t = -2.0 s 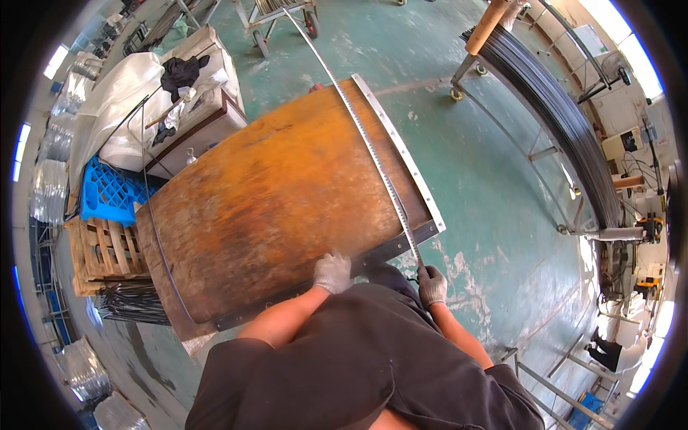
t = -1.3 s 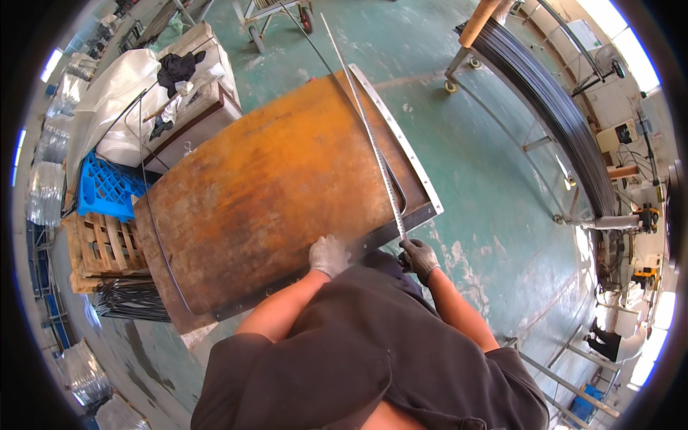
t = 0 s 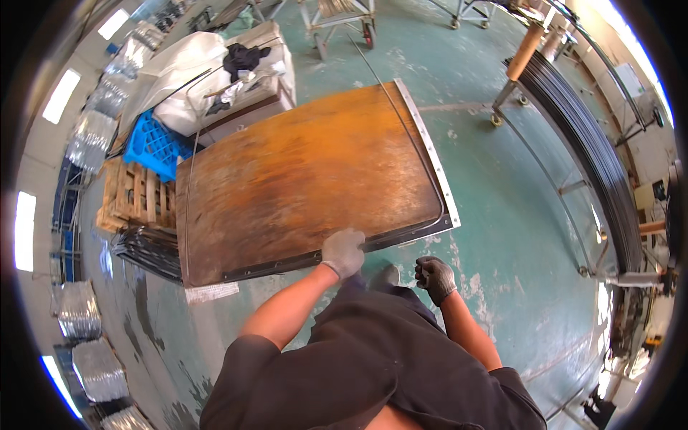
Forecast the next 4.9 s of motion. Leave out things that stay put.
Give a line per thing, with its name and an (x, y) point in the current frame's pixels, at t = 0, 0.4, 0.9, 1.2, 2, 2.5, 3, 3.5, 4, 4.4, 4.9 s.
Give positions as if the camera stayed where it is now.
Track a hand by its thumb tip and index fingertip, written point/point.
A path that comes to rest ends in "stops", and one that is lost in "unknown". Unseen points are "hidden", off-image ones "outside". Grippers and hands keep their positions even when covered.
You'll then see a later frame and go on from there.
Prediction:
tape measure: (423, 275) (370, 258) (272, 281) (256, 288) (373, 239) hidden hidden hidden hidden hidden hidden
U-shaped bent metal rod: (331, 248) (289, 212) hidden (120, 402) (236, 321) (309, 276) (332, 246) stops
left hand: (355, 246)/(358, 245) (289, 216)/(298, 209) unknown
right hand: (422, 264)/(416, 262) (360, 246)/(362, 251) (256, 266)/(259, 268) (235, 275)/(233, 276) (371, 251)/(372, 243) (446, 214)/(446, 209) (442, 190)/(447, 188) (440, 194)/(444, 192) (455, 202)/(465, 194) (426, 221)/(424, 217) (417, 229)/(419, 228)

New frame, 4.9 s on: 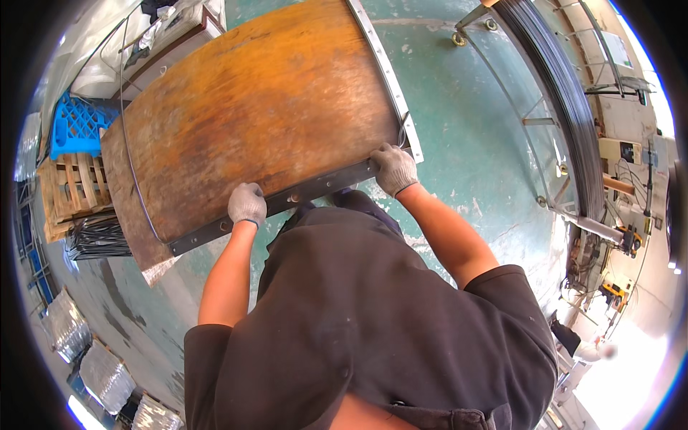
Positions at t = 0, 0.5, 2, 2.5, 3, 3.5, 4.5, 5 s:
tape measure: hidden (378, 180) (427, 266) (427, 209) (400, 104) (391, 78) stops
left hand: (258, 196)/(259, 196) (298, 178)/(297, 176) (305, 142)/(302, 145) (315, 182)/(313, 182) stops
right hand: (374, 164)/(376, 163) (363, 185)/(375, 164) (423, 261)/(422, 267) (422, 207)/(421, 211) (400, 100)/(394, 102) (385, 67)/(381, 72) stops

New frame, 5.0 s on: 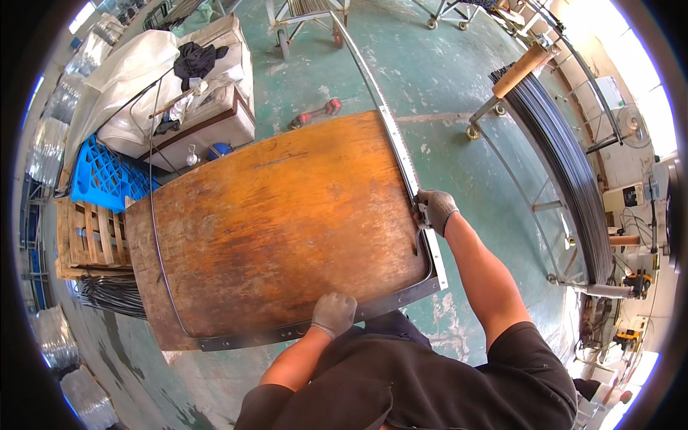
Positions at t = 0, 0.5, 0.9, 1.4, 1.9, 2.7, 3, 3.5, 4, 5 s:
tape measure: (421, 212) (422, 212) (429, 218) (437, 316) (433, 316) (432, 315) (432, 315) (431, 314) (431, 309) (426, 328)
U-shaped bent metal rod: (317, 318) (317, 318) (319, 317) (339, 307) (335, 306) (334, 299) (334, 299) (333, 300) stops
left hand: (352, 306)/(348, 308) (352, 307)/(347, 308) (350, 306)/(345, 306) (349, 303)/(343, 305) (346, 299)/(339, 302) (344, 296)/(339, 295) stops
right hand: (417, 192)/(416, 201) (417, 195)/(416, 203) (420, 211)/(422, 216) (435, 306)/(431, 317) (433, 311)/(431, 316) (432, 311)/(430, 314) (432, 311)/(429, 314) (431, 310)/(428, 315) (431, 305)/(427, 310) (426, 323)/(419, 327)

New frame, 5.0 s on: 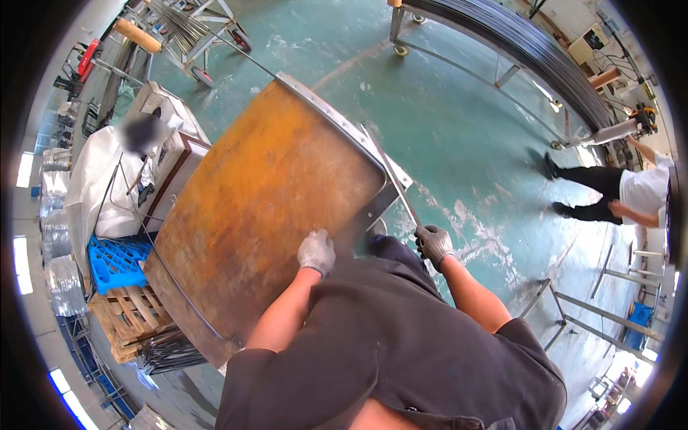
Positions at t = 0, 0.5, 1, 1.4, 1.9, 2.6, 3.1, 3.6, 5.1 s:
tape measure: (421, 234) (423, 273) (428, 268) (427, 264) (432, 258) (428, 256) (427, 255) (423, 252) (394, 233)
U-shaped bent metal rod: (318, 252) (312, 256) (313, 248) (309, 251) (307, 252) (307, 250) (303, 255) (298, 261) (304, 257)
left hand: (330, 241)/(325, 240) (317, 257)/(314, 256) (315, 250)/(315, 247) (313, 253)/(314, 251) (314, 255)/(310, 256) (312, 254)/(313, 252) (309, 261)/(304, 258) (301, 269)/(298, 267) (305, 263)/(305, 261)
right hand: (417, 228)/(415, 236) (418, 266)/(416, 273) (424, 264)/(423, 269) (423, 259)/(424, 265) (429, 254)/(429, 261) (423, 252)/(424, 258) (423, 252)/(425, 257) (419, 249)/(421, 252) (386, 235)/(392, 230)

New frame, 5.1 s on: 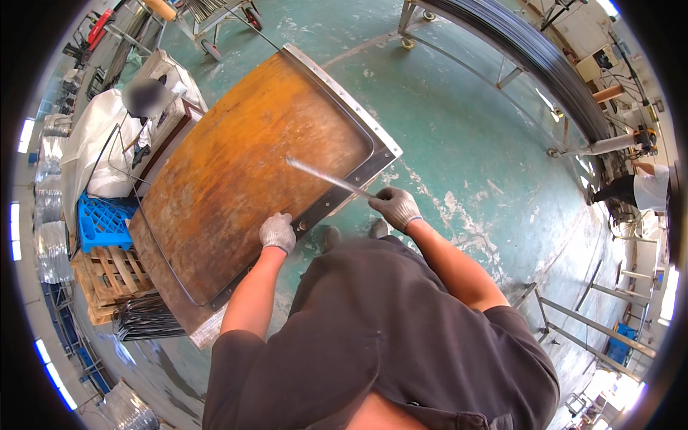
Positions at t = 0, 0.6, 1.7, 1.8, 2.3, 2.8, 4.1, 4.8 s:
tape measure: (381, 201) hidden hidden hidden (353, 217) (331, 232) (209, 318) (182, 327)
U-shaped bent metal rod: (288, 226) (287, 227) (290, 232) (291, 232) (298, 242) stops
left hand: (288, 226)/(288, 224) (286, 231)/(281, 231) (291, 248)/(289, 247) (290, 245)/(287, 243) (363, 220)/(351, 206) (343, 247)/(331, 220) (223, 316)/(221, 311) (191, 318)/(192, 324)
right hand: (372, 200)/(378, 198) (360, 186)/(348, 171) (373, 177)/(368, 169) (375, 182)/(373, 169) (347, 197)/(345, 199) (322, 224)/(323, 225) (341, 213)/(344, 215) (321, 201)/(321, 212)

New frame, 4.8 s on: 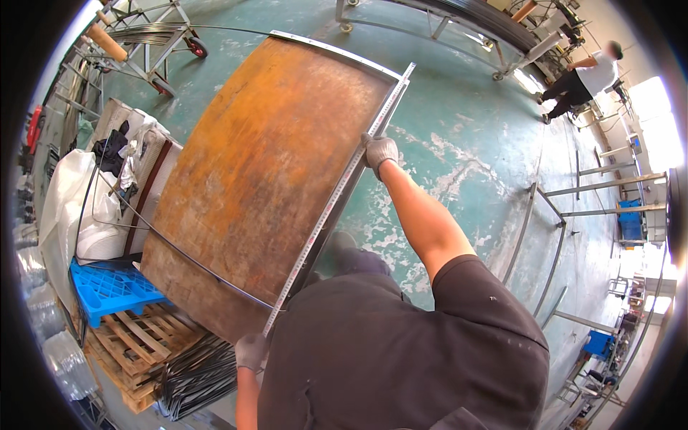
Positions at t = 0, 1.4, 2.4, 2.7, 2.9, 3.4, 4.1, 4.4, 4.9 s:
tape measure: (260, 343) (263, 341) (265, 336) (267, 334) stops
left hand: (261, 334)/(265, 342) (266, 332)/(267, 339) (268, 329)/(268, 334) (270, 327)/(270, 332) (271, 329)/(270, 333) (272, 325)/(272, 331) stops
right hand: (363, 134)/(363, 148) (348, 147)/(353, 160) (352, 188)/(357, 191) (353, 186)/(356, 190) (352, 186)/(355, 188) (353, 180)/(356, 187) (357, 173)/(359, 179) stops

